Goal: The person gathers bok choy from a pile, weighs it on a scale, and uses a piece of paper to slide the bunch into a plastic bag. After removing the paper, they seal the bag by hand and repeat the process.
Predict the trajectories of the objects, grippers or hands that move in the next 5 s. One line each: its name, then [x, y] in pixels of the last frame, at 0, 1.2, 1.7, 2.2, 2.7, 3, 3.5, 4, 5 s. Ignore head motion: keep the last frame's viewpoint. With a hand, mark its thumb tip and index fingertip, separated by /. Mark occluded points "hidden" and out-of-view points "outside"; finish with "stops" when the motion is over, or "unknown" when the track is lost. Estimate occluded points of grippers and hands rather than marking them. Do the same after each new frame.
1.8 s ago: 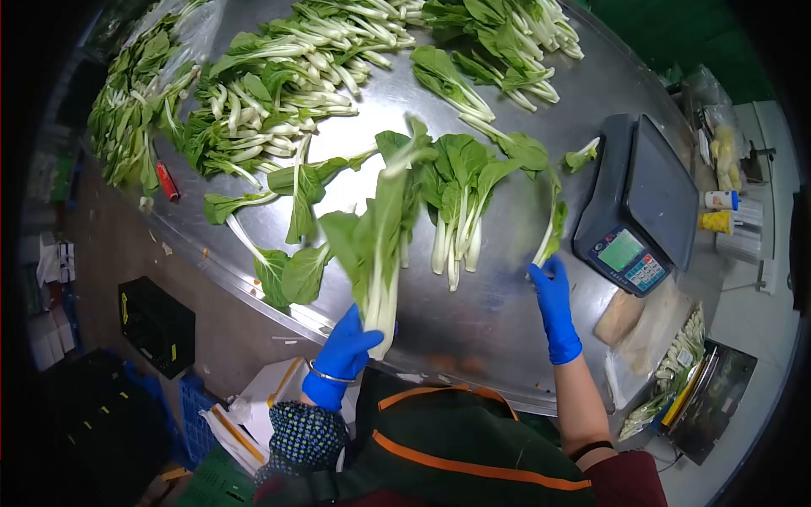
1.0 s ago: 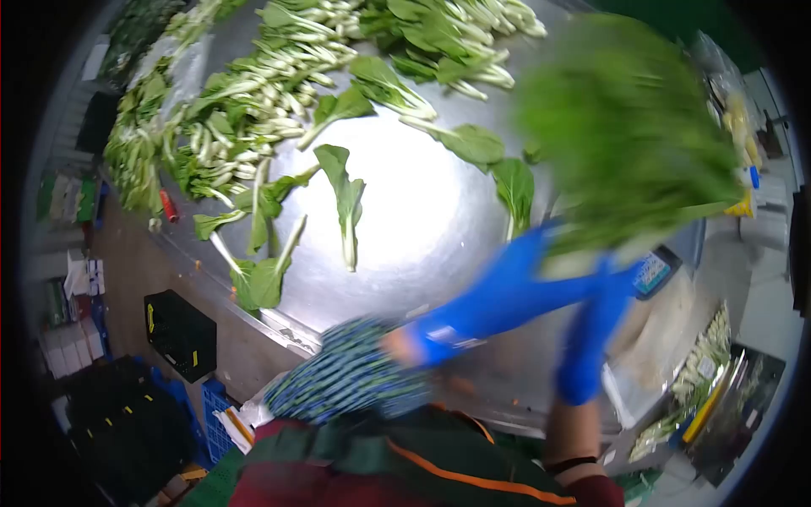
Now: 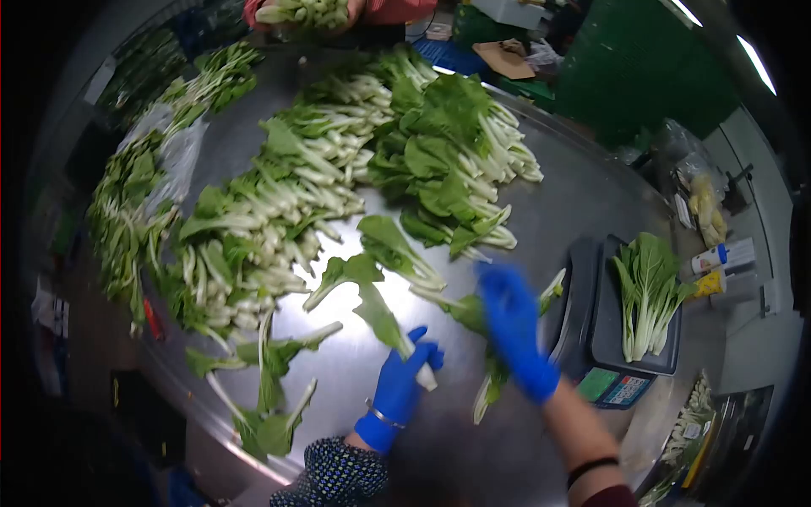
bok choy bunch: [648, 294] [648, 294] [648, 294] [648, 294] [648, 294] [648, 294] [648, 294] [648, 294] [692, 394]
handful of bok choy: [424, 190] [361, 240] [388, 369] [656, 286] [642, 297] [642, 297] [642, 297] [642, 297] [695, 395]
beige paper sheet: [653, 425] [653, 425] [653, 425] [653, 425] [645, 454] stops
left hand: [424, 349]/[422, 331] [393, 276]/[388, 271] [403, 440]/[384, 411] [645, 320]/[636, 303] [466, 379]/[437, 353] [628, 382]/[652, 357] [673, 340]/[685, 309] [604, 368]/[605, 339] [684, 426]/[685, 392]
right hand: [487, 290]/[485, 273] [401, 283]/[424, 243] [437, 438]/[448, 409] [665, 356]/[671, 341] [640, 479]/[658, 452] outside [612, 471]/[615, 458] [674, 439]/[683, 428] [669, 417]/[667, 411]

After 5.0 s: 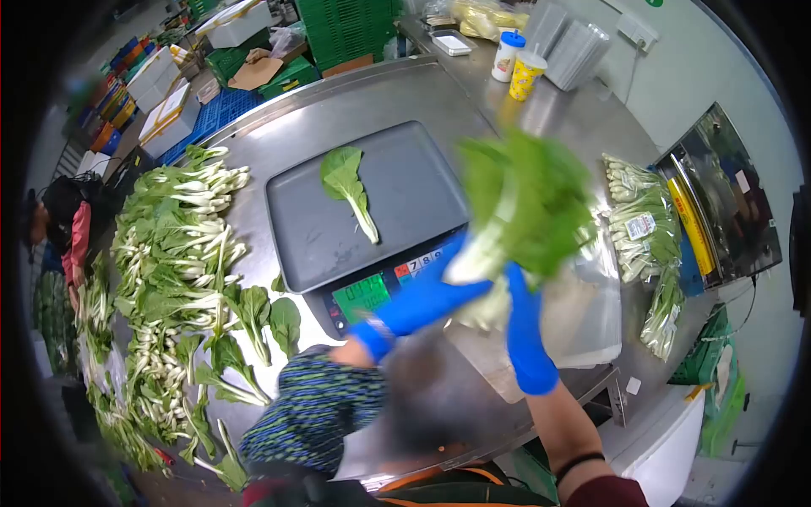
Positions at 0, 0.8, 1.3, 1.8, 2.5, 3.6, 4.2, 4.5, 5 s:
bok choy bunch: [517, 218] [533, 287] [533, 287] [511, 377] [492, 370] [563, 446] [524, 431] [500, 430] [470, 415]
handful of bok choy: [517, 218] [533, 287] [533, 287] [511, 377] [492, 370] hidden hidden [500, 430] [470, 415]
beige paper sheet: [532, 332] [532, 332] [532, 332] [504, 349] [461, 391] [568, 441] [525, 430] [481, 421] [452, 412]
clear plastic bag: [589, 298] [589, 298] [589, 298] [589, 298] [589, 298] [571, 301] [534, 350] [514, 376] [475, 403]
single bok choy stalk: [348, 188] [482, 203] [525, 197] hidden hidden hidden hidden hidden hidden
left hand: [489, 286]/[470, 235] [462, 274]/[478, 249] [475, 257]/[477, 229] [477, 326]/[489, 314] [460, 400]/[455, 393] [538, 339]/[536, 334] [518, 387]/[524, 380] [487, 406]/[459, 382] [432, 453]/[429, 442]
right hand: [498, 271]/[501, 261] [559, 343]/[573, 324] [575, 332]/[581, 327] [487, 426]/[476, 431] [472, 367]/[481, 338] [551, 483]/[592, 450] [516, 477]/[548, 446] [550, 437]/[567, 416] [505, 453]/[504, 451]

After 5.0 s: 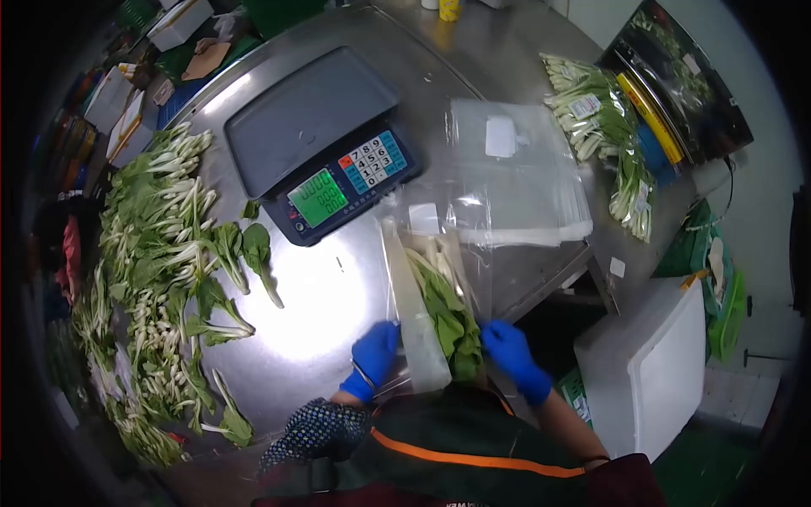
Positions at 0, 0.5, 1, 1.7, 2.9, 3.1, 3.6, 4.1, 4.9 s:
bok choy bunch: [444, 304] [428, 213] [429, 270] [433, 304] [433, 304] [433, 304] [433, 304] [433, 304] [429, 336]
handful of bok choy: [444, 304] [428, 213] [429, 270] [433, 304] [433, 304] [433, 304] [433, 304] [433, 304] [428, 329]
beige paper sheet: [424, 304] [484, 230] [492, 286] [504, 123] stops
clear plastic bag: [435, 273] [437, 242] [425, 296] [419, 329] [439, 353] [442, 349] [443, 351] [437, 352] [431, 352]
left hand: [404, 340]/[399, 328] [296, 220]/[316, 234] [390, 337]/[326, 248] [386, 376]/[365, 358] [417, 419]/[426, 417] [412, 416]/[423, 416] [415, 415]/[421, 410] [393, 428]/[394, 416] [375, 378]/[371, 377]
right hand: [483, 332]/[482, 333] [547, 235]/[533, 232] [513, 343]/[474, 335] [519, 352]/[523, 340] [425, 424]/[424, 420] [472, 434]/[472, 430] [432, 428]/[427, 424] [549, 442]/[548, 431] [501, 350]/[504, 352]

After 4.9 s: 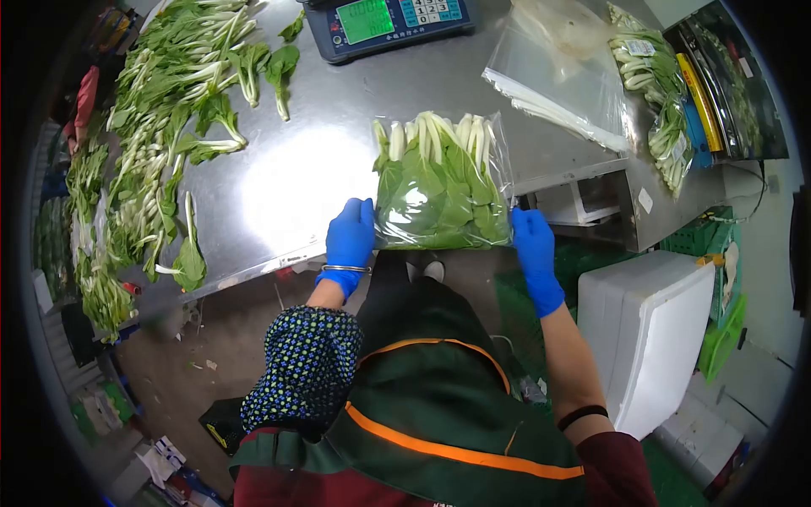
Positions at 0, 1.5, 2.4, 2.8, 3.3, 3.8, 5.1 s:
bok choy bunch: [440, 181] [644, 52] outside stops
handful of bok choy: [440, 181] [647, 68] hidden hidden hidden hidden hidden
clear plastic bag: [442, 181] [643, 48] outside stops
bok choy bunch: hidden hidden [176, 171] [148, 153] [171, 135] [170, 132] [196, 193]
large-leaf bok choy stalks: hidden hidden [168, 87] [169, 83] [180, 84] [185, 89] [232, 85]
left hand: [365, 207]/[359, 209] [336, 162]/[328, 161] [200, 175]/[203, 173] [163, 153]/[173, 146] [186, 115]/[194, 114] [189, 135]/[195, 132] [213, 194]/[221, 197]
right hand: [522, 212]/[522, 219] [646, 55]/[641, 46] [213, 128]/[223, 100] [208, 75]/[200, 72] [195, 73]/[203, 61] [192, 110]/[203, 107] [214, 121]/[215, 113]

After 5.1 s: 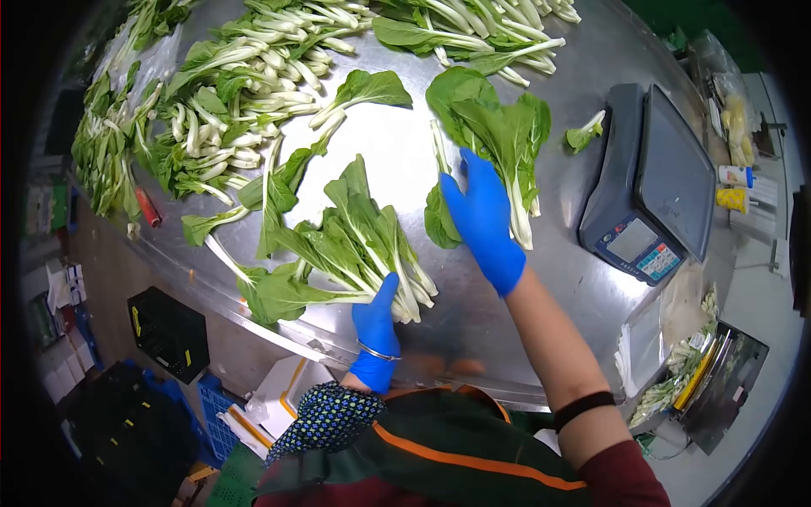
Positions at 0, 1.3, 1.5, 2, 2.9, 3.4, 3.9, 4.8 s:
bok choy bunch: [361, 250] [699, 185] [690, 150] [688, 170] stops
handful of bok choy: [203, 139] [203, 139] [203, 139] [203, 139] [203, 139] [201, 137] [193, 159] [450, 327]
large-leaf bok choy stalks: [501, 152] [495, 134] stops
left hand: [391, 280]/[383, 268] [711, 257]/[698, 241] [694, 220]/[683, 180] [394, 242]/[399, 226] [230, 225]/[231, 209] [168, 182]/[161, 155] [174, 178]/[191, 176] [460, 398]/[456, 370]
right hand: [452, 182]/[458, 167] [691, 245]/[690, 229] [691, 203]/[687, 192] [349, 128]/[342, 108] [417, 202]/[401, 178] [183, 108]/[196, 103] [172, 167]/[189, 155] [483, 389]/[481, 370]

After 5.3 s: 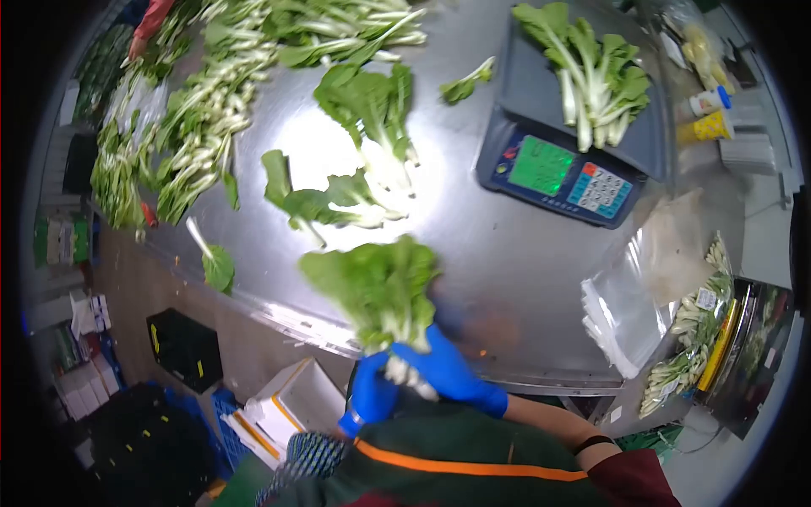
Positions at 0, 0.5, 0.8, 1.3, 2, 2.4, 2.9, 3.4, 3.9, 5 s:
beige paper sheet: [674, 247] [674, 247] [674, 247] [673, 239] [664, 272] stops
bok choy bunch: [589, 79] [589, 79] [589, 79] [589, 79] [589, 79] [589, 79] [583, 78] [570, 77] [575, 76] [567, 72]
handful of bok choy: [383, 304] [599, 49] [607, 67] [607, 67] [607, 67] [607, 67] [588, 67] [573, 64] [571, 65] [564, 59]
left hand: [386, 365]/[390, 344] [594, 68]/[580, 62] [532, 51]/[521, 54] [318, 179]/[321, 182] [610, 82]/[579, 59] [434, 84]/[424, 60] [574, 94]/[534, 45] [551, 57]/[518, 61] [532, 60]/[529, 61] [540, 91]/[536, 86]
right hand: [398, 347]/[401, 327] [618, 77]/[620, 69] [648, 129]/[657, 121] [676, 283]/[684, 285] [674, 335]/[681, 320] [692, 433]/[766, 376] [659, 122]/[655, 121] [626, 71]/[629, 78] [556, 42]/[584, 41] [569, 62]/[565, 52]

